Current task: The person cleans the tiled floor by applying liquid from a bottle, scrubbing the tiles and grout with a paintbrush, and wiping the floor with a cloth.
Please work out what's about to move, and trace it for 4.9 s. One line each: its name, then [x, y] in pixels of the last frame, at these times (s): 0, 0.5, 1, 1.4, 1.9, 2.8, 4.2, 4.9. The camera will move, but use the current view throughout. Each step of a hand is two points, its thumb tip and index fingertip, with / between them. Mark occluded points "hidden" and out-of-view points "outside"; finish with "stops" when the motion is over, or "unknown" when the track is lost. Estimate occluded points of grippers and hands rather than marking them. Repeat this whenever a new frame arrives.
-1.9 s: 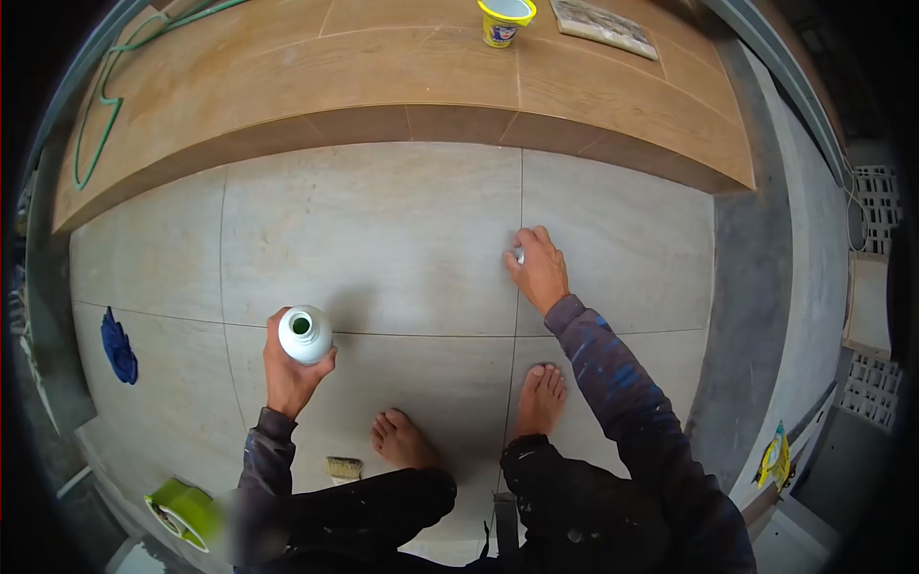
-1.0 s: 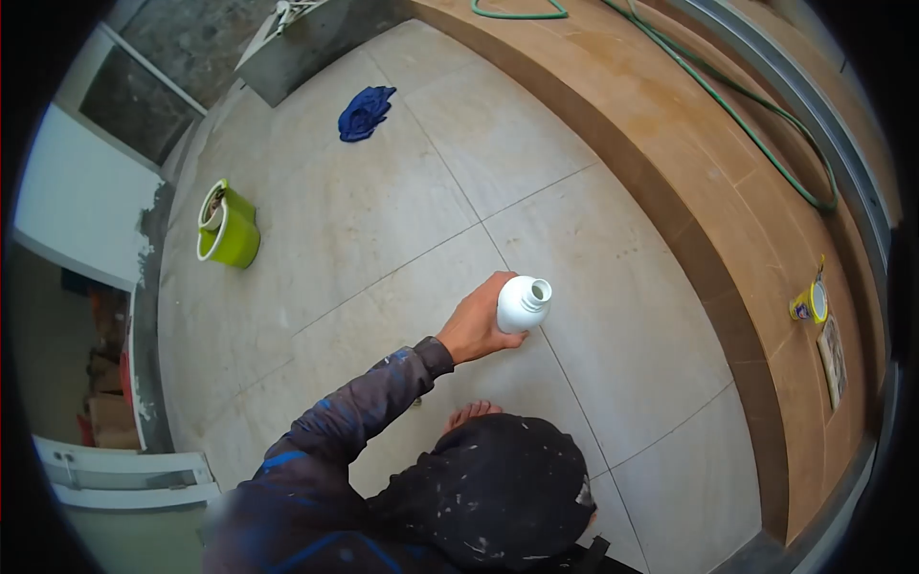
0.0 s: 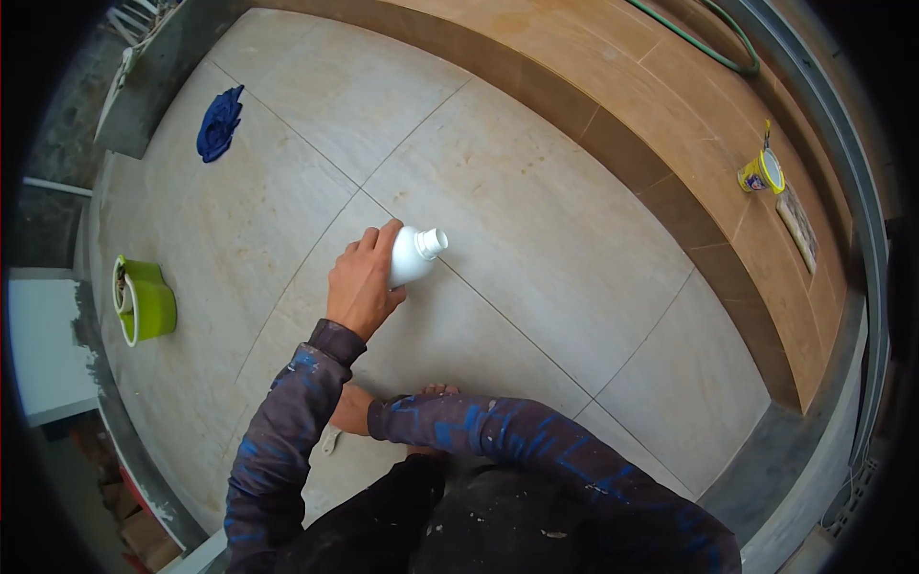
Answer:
white plastic bottle: [406, 255] [468, 237] [465, 229] [446, 212] [318, 201] [312, 195] [503, 135] [418, 102]
wooden-handled paintbrush: [332, 438] [421, 407] [557, 382] [562, 266] [697, 309] [582, 161] [584, 178] [547, 145]
left hand: [396, 289]/[398, 231] [449, 264]/[472, 211] [443, 252]/[470, 203] [448, 240]/[441, 187] [342, 209]/[304, 176] [336, 208]/[300, 173] [491, 160]/[503, 112] [433, 120]/[410, 79]
right hand: [335, 415]/[334, 408] [449, 427]/[439, 406] [552, 391]/[544, 373] [559, 257]/[562, 250] [701, 302]/[705, 301] [580, 160]/[582, 160] [579, 199]/[576, 173] [542, 154]/[536, 143]

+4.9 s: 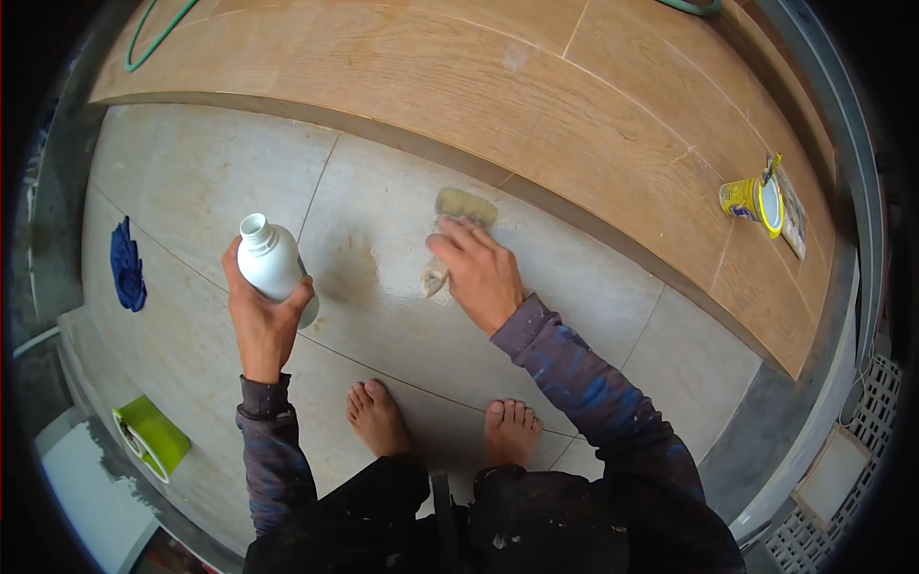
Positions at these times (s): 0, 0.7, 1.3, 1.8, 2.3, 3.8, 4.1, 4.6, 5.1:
white plastic bottle: [274, 265] [275, 272] [277, 284] [265, 307] [239, 333] [214, 359] [183, 384] [263, 371] [349, 326]
wooden-handled paintbrush: [454, 234] [478, 224] [474, 218] [415, 193] [480, 223] [582, 282] [341, 327] [416, 301] [605, 367]
left hand: [302, 281]/[250, 235] [308, 288]/[252, 242] [312, 299]/[250, 252] [297, 319]/[235, 277] [271, 337]/[208, 308] [243, 364]/[188, 336] [204, 374]/[154, 362] [277, 385]/[235, 344] [351, 351]/[344, 296]
right hand: [449, 256]/[438, 245] [469, 250]/[465, 242] [472, 230]/[465, 221] [420, 202]/[409, 195] [499, 245]/[474, 222] [577, 289]/[578, 272] [355, 344]/[332, 334] [421, 355]/[397, 348] [613, 374]/[619, 355]

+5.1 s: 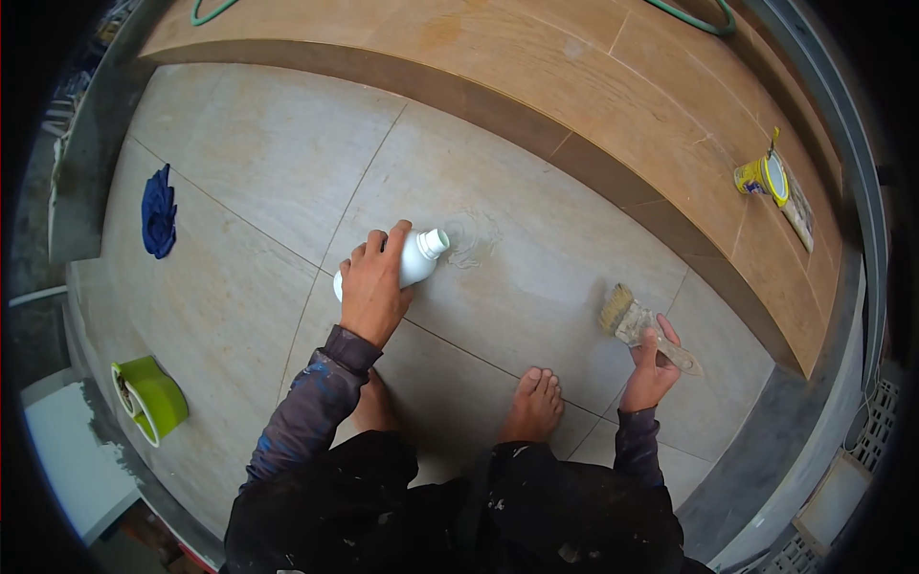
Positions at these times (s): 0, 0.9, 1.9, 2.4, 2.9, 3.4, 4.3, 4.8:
white plastic bottle: [405, 260] [206, 260] [182, 305] [192, 283] [190, 285] stops
wooden-handled paintbrush: [640, 326] [495, 197] [469, 191] [473, 186] [469, 189] [440, 243] [449, 166] [354, 233]
left hand: [401, 289]/[407, 227] [228, 255]/[188, 235] [193, 300]/[162, 295] [208, 277]/[171, 269] [205, 277]/[169, 272] [208, 277]/[170, 273] [205, 279]/[166, 279] [205, 281]/[164, 278]
right hand: [649, 331]/[653, 316] [488, 191]/[489, 188] [471, 221]/[458, 193] [472, 229]/[461, 198] [470, 217]/[453, 182] [460, 260]/[430, 232] [453, 211]/[434, 180] [366, 241]/[341, 228]

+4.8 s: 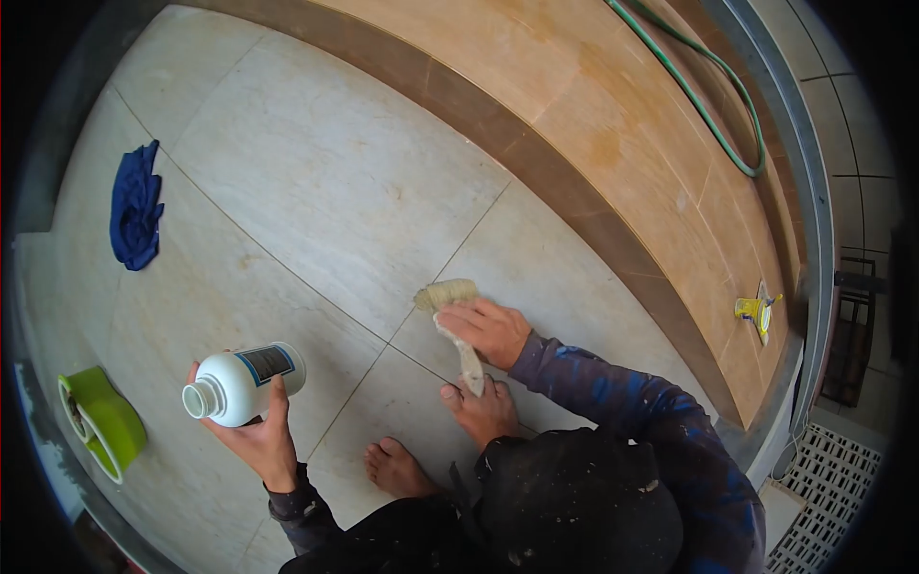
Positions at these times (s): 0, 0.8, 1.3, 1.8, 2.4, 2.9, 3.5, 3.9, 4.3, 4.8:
white plastic bottle: [244, 385] [256, 376] [259, 377] [256, 370] [273, 358] [290, 363] [296, 363] [320, 349] [319, 346] [267, 398]
wooden-handled paintbrush: [455, 323] [442, 159] [424, 151] [456, 164] [506, 190] [635, 301] [656, 342] [664, 359] [559, 360] [483, 345]
left hand: [274, 375]/[196, 362] [288, 368]/[208, 352] [293, 380]/[216, 354] [290, 368]/[213, 344] [310, 361]/[229, 328] [323, 363]/[246, 329] [327, 358]/[249, 324] [349, 354]/[275, 306] [353, 355]/[281, 307] [303, 396]/[223, 370]
right hand: [465, 332]/[443, 317] [460, 169]/[450, 151] [447, 156]/[428, 135] [470, 171]/[461, 152] [515, 203]/[514, 185] [631, 311]/[638, 296] [650, 349]/[659, 333] [657, 365]/[666, 352] [559, 376]/[555, 352] [497, 356]/[478, 340]

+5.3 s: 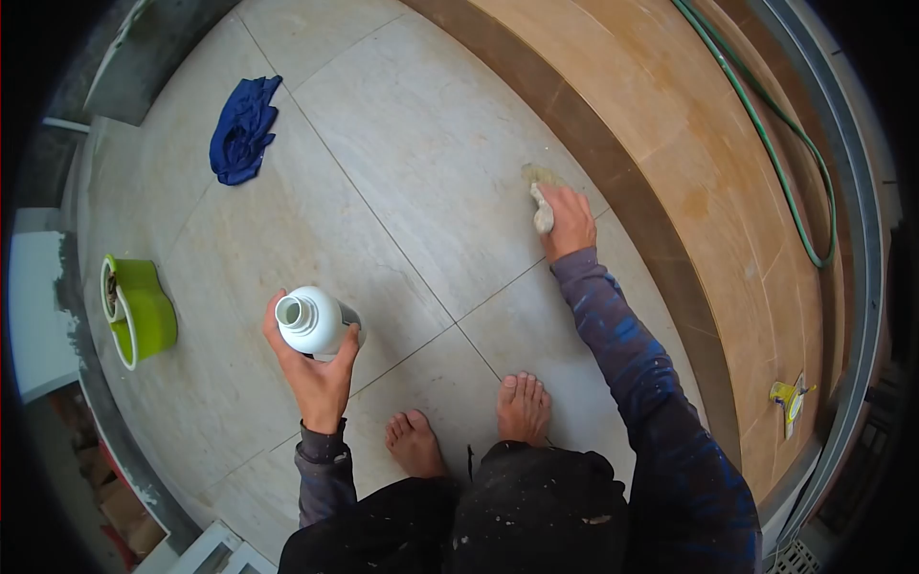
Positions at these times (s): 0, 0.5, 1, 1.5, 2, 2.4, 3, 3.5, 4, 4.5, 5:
white plastic bottle: [314, 321] [257, 342] [296, 214] [411, 120] [406, 116] [391, 117] [324, 96] [224, 151] [257, 137] stops
wooden-handled paintbrush: [540, 199] [466, 193] [453, 316] [572, 298] [553, 313] [562, 281] [405, 126] [423, 55] [402, 33] [468, 90] [445, 52]
left hand: [353, 330]/[280, 292] [289, 353]/[222, 310] [324, 238]/[275, 175] [408, 144]/[424, 93] [401, 125]/[427, 97] [395, 122]/[413, 105] [327, 123]/[321, 69] [242, 163]/[218, 134] [272, 152]/[249, 118] [282, 155]/[260, 116] [281, 150]/[253, 114]
right hand: [531, 220]/[530, 201] [474, 200]/[460, 187] [461, 322]/[441, 306] [569, 302]/[569, 282] [541, 313]/[552, 295] [548, 280]/[562, 260] [406, 147]/[387, 120] [428, 77]/[413, 65] [418, 46]/[401, 36] [477, 98]/[462, 78] [454, 59]/[444, 43]

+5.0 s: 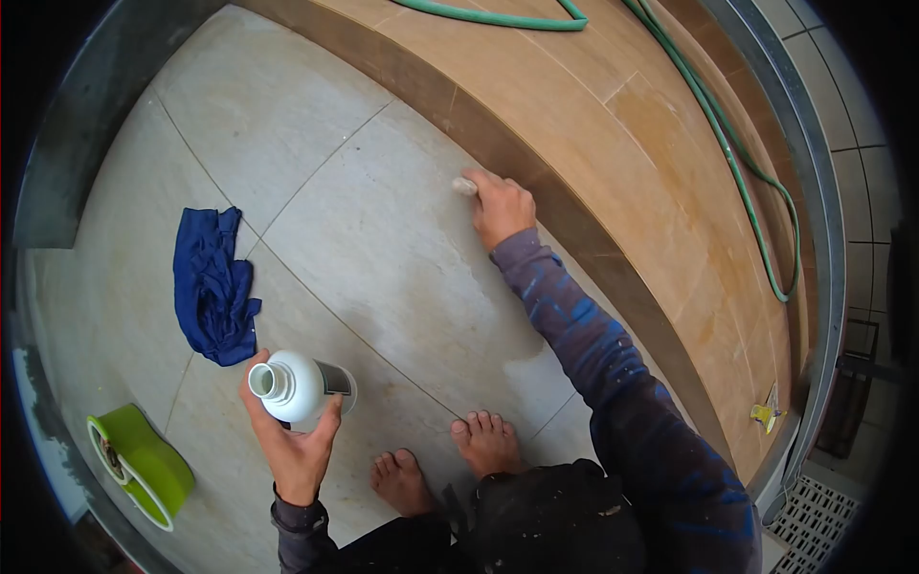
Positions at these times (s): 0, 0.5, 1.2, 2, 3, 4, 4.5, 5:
white plastic bottle: [300, 389] [311, 379] [253, 431] [240, 457] [247, 461] [227, 469] [187, 306] [288, 149]
wooden-handled paintbrush: [468, 187] [415, 156] [353, 157] [295, 287] [434, 420] [386, 294] [383, 171] [584, 313]
left hand: [337, 402]/[265, 353] [345, 396]/[276, 348] [294, 446]/[221, 416] [272, 457]/[202, 441] [278, 460]/[203, 447] [248, 456]/[159, 449] [213, 305]/[126, 266] [309, 156]/[268, 93]
right hand: [480, 196]/[466, 174] [436, 174]/[416, 149] [355, 179]/[336, 167] [309, 289]/[282, 295] [444, 416]/[421, 424] [401, 260]/[385, 247] [389, 175]/[389, 169] [583, 321]/[594, 293]

